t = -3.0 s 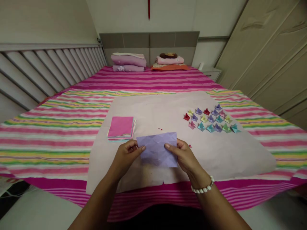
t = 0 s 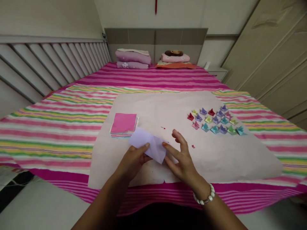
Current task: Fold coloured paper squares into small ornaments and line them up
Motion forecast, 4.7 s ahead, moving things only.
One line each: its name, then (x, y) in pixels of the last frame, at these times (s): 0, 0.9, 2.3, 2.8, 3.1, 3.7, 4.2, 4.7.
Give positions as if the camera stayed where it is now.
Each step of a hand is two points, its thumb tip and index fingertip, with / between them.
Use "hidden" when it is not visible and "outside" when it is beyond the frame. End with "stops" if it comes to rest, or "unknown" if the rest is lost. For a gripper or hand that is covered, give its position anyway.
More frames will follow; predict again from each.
lavender paper square: (149, 144) (152, 142) (151, 143) (155, 143) (159, 151) (159, 149) (159, 155) (158, 146)
left hand: (151, 143)/(153, 136) (157, 153)/(161, 144) (157, 146)/(158, 146) (156, 148)/(156, 144) (161, 152)/(158, 145) (156, 153)/(151, 146) (157, 151)/(154, 151) (153, 150)/(154, 148)
right hand: (168, 154)/(163, 144) (165, 151)/(166, 152) (161, 148)/(167, 145) (160, 149)/(164, 151) (161, 145)/(161, 143) (164, 146)/(164, 130) (162, 146)/(161, 141) (156, 150)/(158, 142)

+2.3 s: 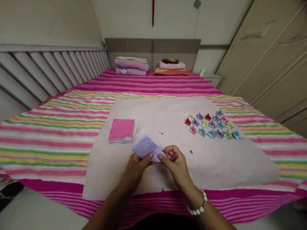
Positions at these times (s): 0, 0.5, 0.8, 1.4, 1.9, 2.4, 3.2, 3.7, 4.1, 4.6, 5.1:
lavender paper square: (149, 149) (153, 150) (157, 157) (157, 156) (157, 162) (156, 152) (159, 160) (160, 163) (160, 162) (158, 155) (158, 153)
left hand: (155, 153)/(156, 152) (154, 154)/(154, 150) (159, 159)/(156, 151) (154, 159)/(149, 152) (155, 158)/(152, 158) (151, 157)/(152, 154) (154, 156)/(156, 156) (155, 157)/(157, 158) (155, 157)/(157, 158) (155, 157)/(157, 157) (154, 153)/(157, 158)
right hand: (159, 154)/(165, 151) (158, 155)/(162, 157) (159, 151)/(159, 149) (161, 152)/(162, 136) (160, 152)/(159, 147) (154, 157)/(156, 148) (157, 153)/(157, 150) (159, 153)/(157, 152) (159, 153)/(157, 151) (157, 157)/(155, 149) (159, 154)/(155, 152)

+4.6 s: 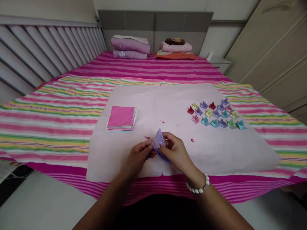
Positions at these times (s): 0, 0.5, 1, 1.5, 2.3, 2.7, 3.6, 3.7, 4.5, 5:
lavender paper square: (159, 143) (158, 141) (154, 146) (154, 149) (156, 143) (154, 137) (155, 139) stops
left hand: (155, 145)/(157, 144) (155, 141)/(157, 146) (153, 152)/(157, 142) (152, 147)/(156, 147) (156, 151)/(157, 143) (154, 142)/(152, 147) (154, 145)/(146, 138) (154, 145)/(146, 139) (153, 146)/(145, 141) (152, 147)/(145, 141)
right hand: (157, 145)/(156, 137) (160, 142)/(155, 140) (160, 146)/(154, 143) (160, 147)/(151, 144) (161, 141)/(161, 141) (156, 147)/(158, 148) (154, 150)/(159, 154) (155, 149)/(161, 154) (163, 145)/(165, 143) (165, 147)/(163, 147)

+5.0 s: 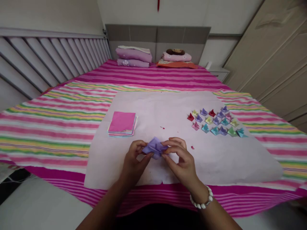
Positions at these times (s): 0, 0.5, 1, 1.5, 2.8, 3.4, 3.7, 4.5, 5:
lavender paper square: (155, 148) (157, 150) (158, 150) (160, 149) (160, 157) (159, 157) (156, 154) (159, 159) (160, 149)
left hand: (152, 153)/(145, 147) (152, 155)/(150, 148) (151, 156)/(156, 154) (156, 156)/(159, 154) (161, 160)/(162, 157) (154, 154)/(154, 156) (154, 156)/(154, 150) (157, 161)/(155, 152) (157, 152)/(152, 144)
right hand: (165, 154)/(163, 154) (162, 155)/(161, 151) (166, 155)/(160, 155) (163, 155)/(160, 154) (160, 157)/(163, 159) (164, 156)/(168, 158) (166, 153)/(167, 153) (162, 155)/(161, 157) (161, 152)/(159, 152)

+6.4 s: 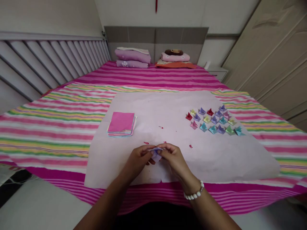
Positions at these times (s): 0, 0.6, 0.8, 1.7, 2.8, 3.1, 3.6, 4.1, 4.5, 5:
lavender paper square: (156, 153) (155, 147) (156, 147) (159, 142) (165, 139) (165, 143) (166, 146) (165, 150) (166, 149) (164, 146)
left hand: (155, 152)/(157, 147) (155, 151)/(154, 152) (155, 149)/(154, 153) (162, 132)/(158, 141) (165, 142)/(157, 138) (165, 146)/(158, 140) (165, 148)/(160, 141) (164, 151)/(165, 146) (159, 148)/(164, 147) (164, 151)/(161, 148)
right hand: (157, 151)/(156, 148) (160, 147)/(157, 148) (156, 152)/(156, 154) (155, 145)/(152, 154) (170, 144)/(171, 135) (169, 149)/(171, 138) (168, 152)/(170, 144) (166, 150)/(167, 147) (170, 150)/(167, 147) (170, 151)/(169, 139)

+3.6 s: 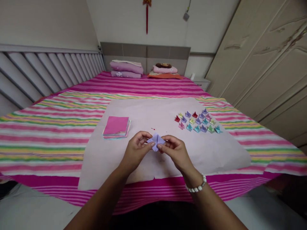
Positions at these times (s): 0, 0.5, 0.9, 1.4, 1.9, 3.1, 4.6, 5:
lavender paper square: (156, 141) (155, 145) (156, 144) (155, 141) (154, 140) (153, 143) stops
left hand: (155, 143)/(151, 138) (155, 146)/(156, 142) (151, 144)/(155, 142) (155, 146)/(152, 144) (154, 141)/(154, 143) (153, 147)/(153, 141) (150, 146)/(150, 147) (151, 145)/(151, 143)
right hand: (158, 145)/(159, 140) (157, 145)/(157, 143) (159, 144)/(157, 142) (159, 144)/(158, 136) (155, 144)/(158, 147) (157, 143)/(158, 139) (156, 143)/(155, 145) (158, 141)/(155, 142)

